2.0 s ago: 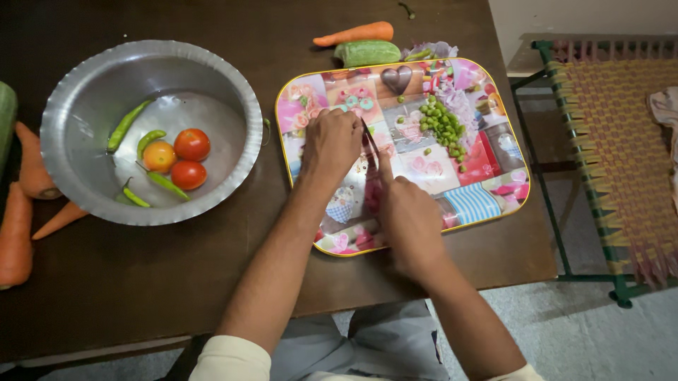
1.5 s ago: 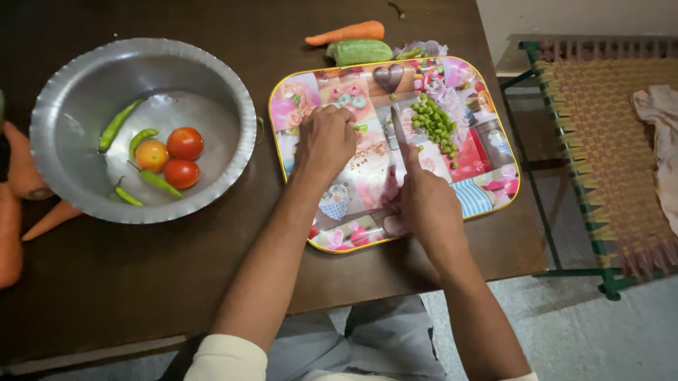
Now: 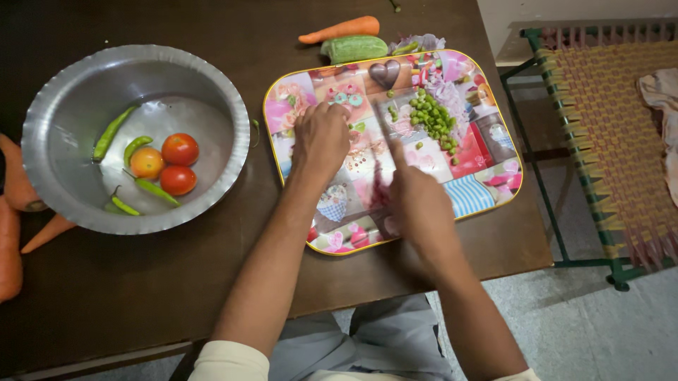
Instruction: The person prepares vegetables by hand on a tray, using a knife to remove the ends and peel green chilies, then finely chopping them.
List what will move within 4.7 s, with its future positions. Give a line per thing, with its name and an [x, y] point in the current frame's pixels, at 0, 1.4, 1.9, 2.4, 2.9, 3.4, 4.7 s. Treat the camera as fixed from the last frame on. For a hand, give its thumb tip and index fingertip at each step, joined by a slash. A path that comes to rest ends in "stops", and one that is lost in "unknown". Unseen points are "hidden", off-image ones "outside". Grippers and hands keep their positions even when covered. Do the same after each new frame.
kitchen knife with black handle: [389, 135] [439, 155] [428, 127] [408, 87] [380, 98] [377, 105] [348, 133]
left hand: [341, 121]/[345, 116] [341, 123]/[343, 111] [343, 123]/[343, 112] [339, 119]/[339, 109] [358, 107]/[344, 115] [332, 77]/[325, 61] [158, 117]/[156, 107]
right hand: [398, 186]/[401, 138] [457, 179]/[450, 150] [427, 159]/[434, 126] [417, 116]/[420, 92] [393, 122]/[395, 106] [378, 133]/[384, 100] [350, 155]/[340, 125]

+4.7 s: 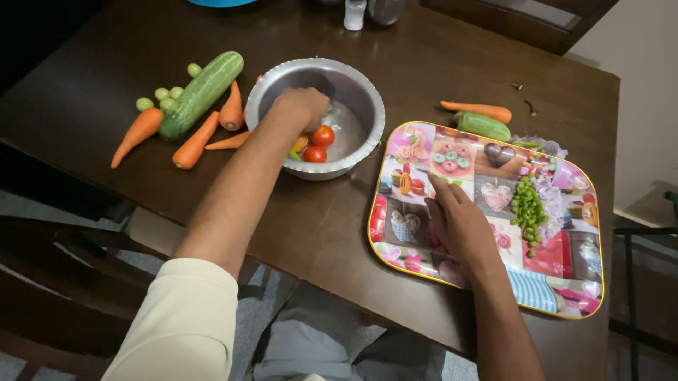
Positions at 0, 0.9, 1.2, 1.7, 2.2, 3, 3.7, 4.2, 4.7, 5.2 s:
kitchen knife with black handle: [434, 185] [499, 169] [527, 184] [513, 177] [480, 191] [480, 194] [479, 202] [502, 194] [484, 205] [444, 192]
long green chili: hidden [445, 159] [476, 189] [465, 172] [467, 170] [472, 178] [472, 177] [470, 185] [436, 169] [418, 155]
left hand: [310, 121]/[313, 115] [435, 159]/[423, 154] [470, 187]/[458, 183] [460, 180]/[467, 176] [462, 175]/[470, 174] [463, 182]/[468, 177] [461, 184]/[466, 179] [466, 193]/[470, 185] [438, 150]/[449, 148] [405, 145]/[417, 143]
right hand: [427, 204]/[431, 176] [476, 184]/[486, 178] [499, 194]/[507, 186] [507, 191]/[489, 199] [485, 194]/[487, 171] [485, 197]/[488, 175] [486, 200]/[485, 180] [506, 196]/[509, 178] [461, 208]/[473, 201] [420, 209]/[449, 199]

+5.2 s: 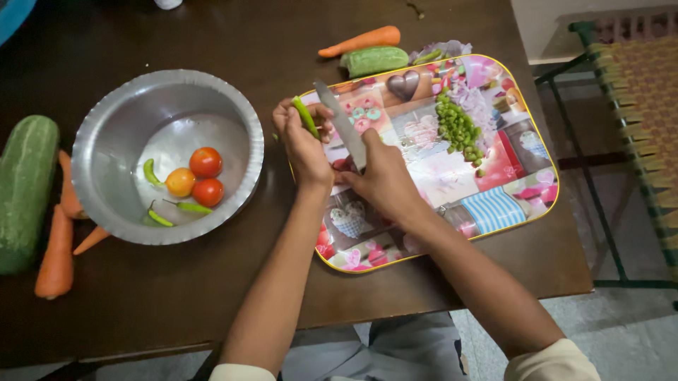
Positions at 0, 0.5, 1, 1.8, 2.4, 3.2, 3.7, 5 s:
kitchen knife with black handle: [354, 146] [456, 34] [445, 127] [411, 165] [398, 156] [399, 150] [400, 158] [393, 145]
long green chili: [306, 116] [367, 117] [381, 144] stops
left hand: [286, 111]/[299, 100] [365, 123]/[354, 114] [377, 149]/[379, 140] [381, 154]/[380, 147] [382, 152]/[382, 144] stops
right hand: [338, 177]/[363, 151] [430, 55]/[460, 40] [438, 141]/[446, 116] [418, 207]/[420, 160] [411, 234]/[409, 164] [413, 233]/[411, 156] [411, 230]/[410, 165] [406, 201]/[403, 148]

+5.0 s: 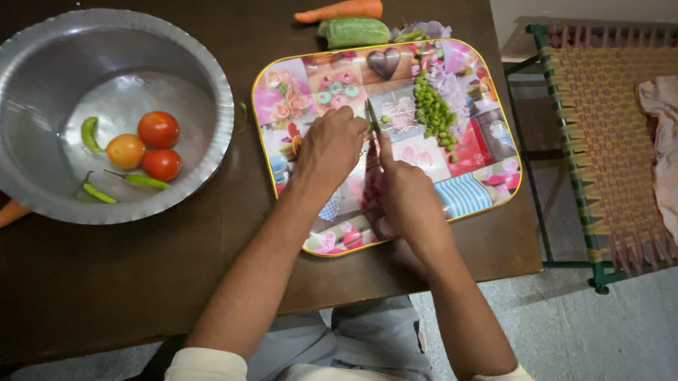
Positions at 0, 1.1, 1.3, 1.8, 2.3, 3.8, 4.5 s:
kitchen knife with black handle: [377, 129] [385, 137] [383, 135] [379, 133] [393, 146] [377, 134] [410, 135]
right hand: [387, 187]/[387, 132] [385, 183]/[396, 140] [389, 182]/[396, 136] [389, 174]/[388, 129] [400, 220]/[406, 151] [383, 192]/[388, 134] [404, 215]/[423, 139]

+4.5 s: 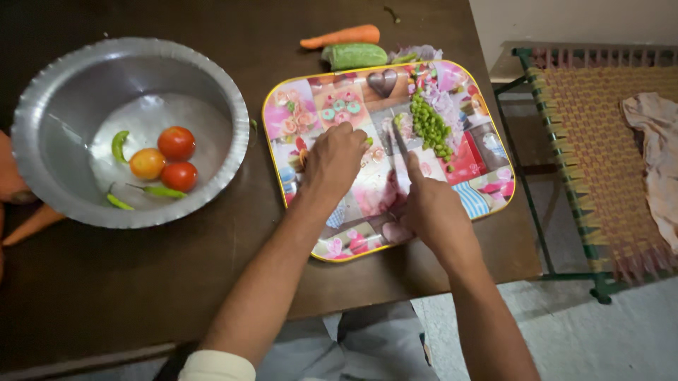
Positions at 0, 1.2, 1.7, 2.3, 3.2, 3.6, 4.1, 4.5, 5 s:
kitchen knife with black handle: [404, 150] [372, 151] [372, 154] [377, 160] [380, 157] [374, 150] [374, 163] [389, 159] [385, 156]
right hand: [401, 225]/[416, 154] [368, 208]/[384, 151] [371, 209]/[386, 150] [385, 228]/[390, 170] [394, 220]/[394, 163] [379, 207]/[388, 151] [376, 211]/[384, 166] [396, 228]/[403, 162] [394, 221]/[397, 162]

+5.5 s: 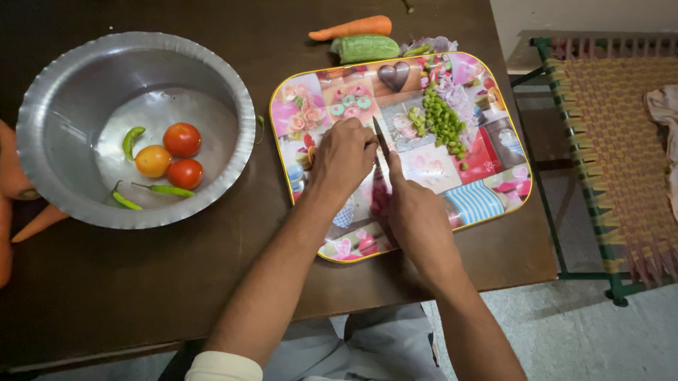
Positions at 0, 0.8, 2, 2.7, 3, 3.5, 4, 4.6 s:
kitchen knife with black handle: [385, 148] [384, 161] [422, 148] [387, 152] [385, 149] [381, 144] [384, 157] [435, 141]
right hand: [383, 203]/[397, 154] [390, 217]/[396, 165] [419, 188]/[428, 143] [397, 201]/[399, 152] [400, 203]/[396, 149] [399, 197]/[394, 147] [388, 210]/[397, 154] [444, 178]/[442, 130]

